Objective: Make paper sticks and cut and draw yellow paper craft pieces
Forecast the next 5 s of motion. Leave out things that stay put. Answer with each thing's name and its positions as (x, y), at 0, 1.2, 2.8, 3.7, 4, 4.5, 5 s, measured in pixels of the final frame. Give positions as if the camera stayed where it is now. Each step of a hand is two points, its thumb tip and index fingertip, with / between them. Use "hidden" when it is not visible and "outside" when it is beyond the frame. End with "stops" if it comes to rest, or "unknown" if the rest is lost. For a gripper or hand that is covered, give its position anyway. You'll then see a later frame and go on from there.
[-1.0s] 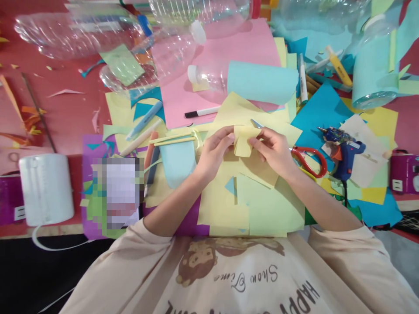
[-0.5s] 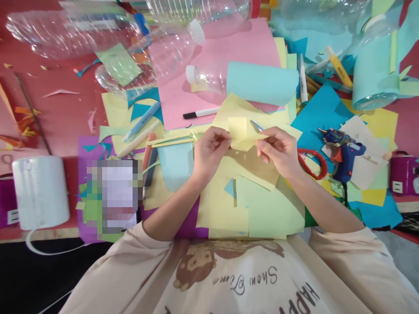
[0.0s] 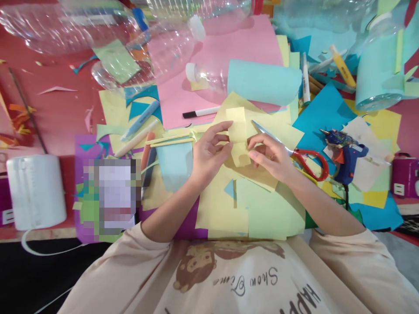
scissors with red and yellow handles: (292, 154) (292, 154) hidden (302, 172) (294, 176) stops
yellow paper strip: (238, 137) (238, 156) (238, 173) (241, 176) (245, 182) stops
left hand: (234, 144)/(230, 126) (234, 140)/(228, 123) (234, 164)/(240, 142) (238, 169)/(245, 145) (243, 176)/(254, 151) stops
right hand: (249, 153)/(249, 153) (249, 197)/(248, 201) unknown

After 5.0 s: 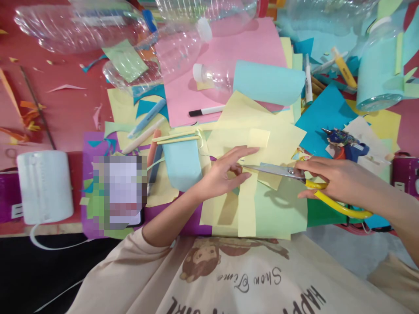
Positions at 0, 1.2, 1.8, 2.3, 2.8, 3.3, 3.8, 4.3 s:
scissors with red and yellow handles: (298, 174) (303, 162) (303, 157) stops
yellow paper strip: (249, 181) (244, 142) (232, 132) (239, 141) (241, 138) (238, 142) stops
short yellow paper piece: hidden (246, 194) (245, 182) (244, 187) (255, 195) (263, 153) (261, 150) (255, 151)
large yellow paper sheet: (266, 140) (266, 140) (256, 135) (251, 132) stops
left hand: (247, 173)/(262, 150) (242, 160)/(247, 136) (234, 154)/(237, 130) (237, 162)/(240, 140) (243, 160)/(243, 138) (238, 160)/(245, 148) (239, 165)/(246, 154) (236, 165)/(246, 155)
right hand: (296, 189)/(291, 166) (305, 174)/(303, 158) unknown

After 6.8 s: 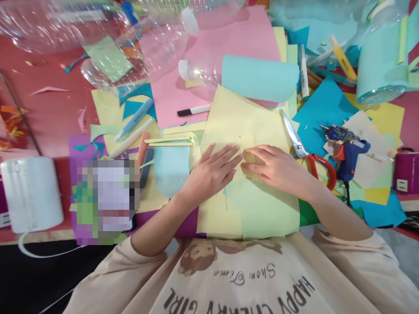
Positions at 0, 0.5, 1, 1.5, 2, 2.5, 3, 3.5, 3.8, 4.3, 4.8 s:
left hand: (232, 169)/(242, 157) (232, 170)/(243, 158) (232, 169)/(243, 158) (232, 169)/(244, 157) (232, 168)/(243, 159) (235, 172)/(243, 163) (229, 170)/(243, 162) (225, 169)/(242, 162) (224, 168)/(243, 160) (223, 169)/(242, 160) (226, 171)/(243, 160)
right hand: (254, 169)/(244, 167) (258, 168)/(246, 166) (255, 169)/(245, 167) (256, 168)/(244, 166) (253, 169)/(244, 165) (254, 168)/(245, 164) (255, 167)/(245, 165) (257, 166)/(246, 166) (257, 173)/(241, 168) (260, 179)/(241, 174) (260, 173)/(244, 164)

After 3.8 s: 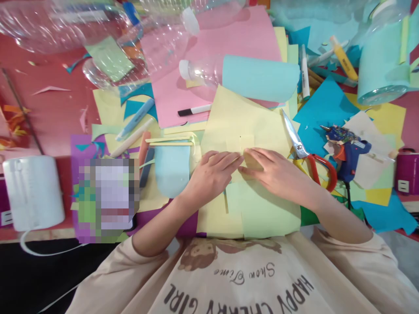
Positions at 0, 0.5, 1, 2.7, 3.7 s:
white marker with black tip: (196, 110) (196, 110) (196, 110) (190, 112) (277, 116)
black marker cap: (185, 113) (185, 113) (185, 113) (181, 113) (261, 116)
right hand: (257, 173)/(241, 168) (260, 179)/(241, 174) (260, 173)/(244, 164) (185, 96)/(193, 104) (264, 118)/(274, 117)

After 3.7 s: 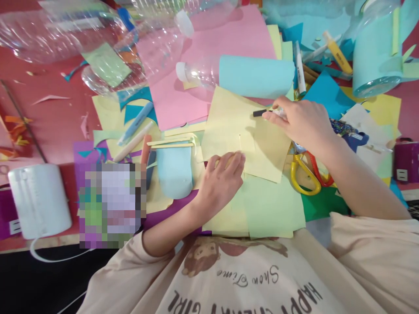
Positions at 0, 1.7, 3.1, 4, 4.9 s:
white marker with black tip: (275, 113) (306, 146) (268, 147) (269, 145) (275, 143)
black marker cap: (259, 113) (275, 122) stops
right hand: (263, 115)/(272, 114) (280, 133)/(269, 135) (252, 149)/(253, 148) (254, 145)/(255, 144) (257, 143)/(262, 144)

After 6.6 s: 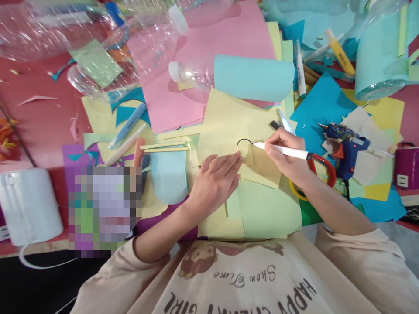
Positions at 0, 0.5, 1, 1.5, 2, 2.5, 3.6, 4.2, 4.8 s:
white marker with black tip: (283, 150) (268, 147) (251, 149) (250, 151) (250, 149) (253, 147) (259, 147) (261, 149) (270, 148)
right hand: (262, 145)/(271, 152) (253, 143)/(248, 145) (239, 151)/(238, 150) (238, 154)/(237, 153) (240, 152)/(238, 151) (242, 149)/(241, 148) (247, 146)/(251, 151) (249, 146)/(256, 153) (257, 141)/(263, 151)

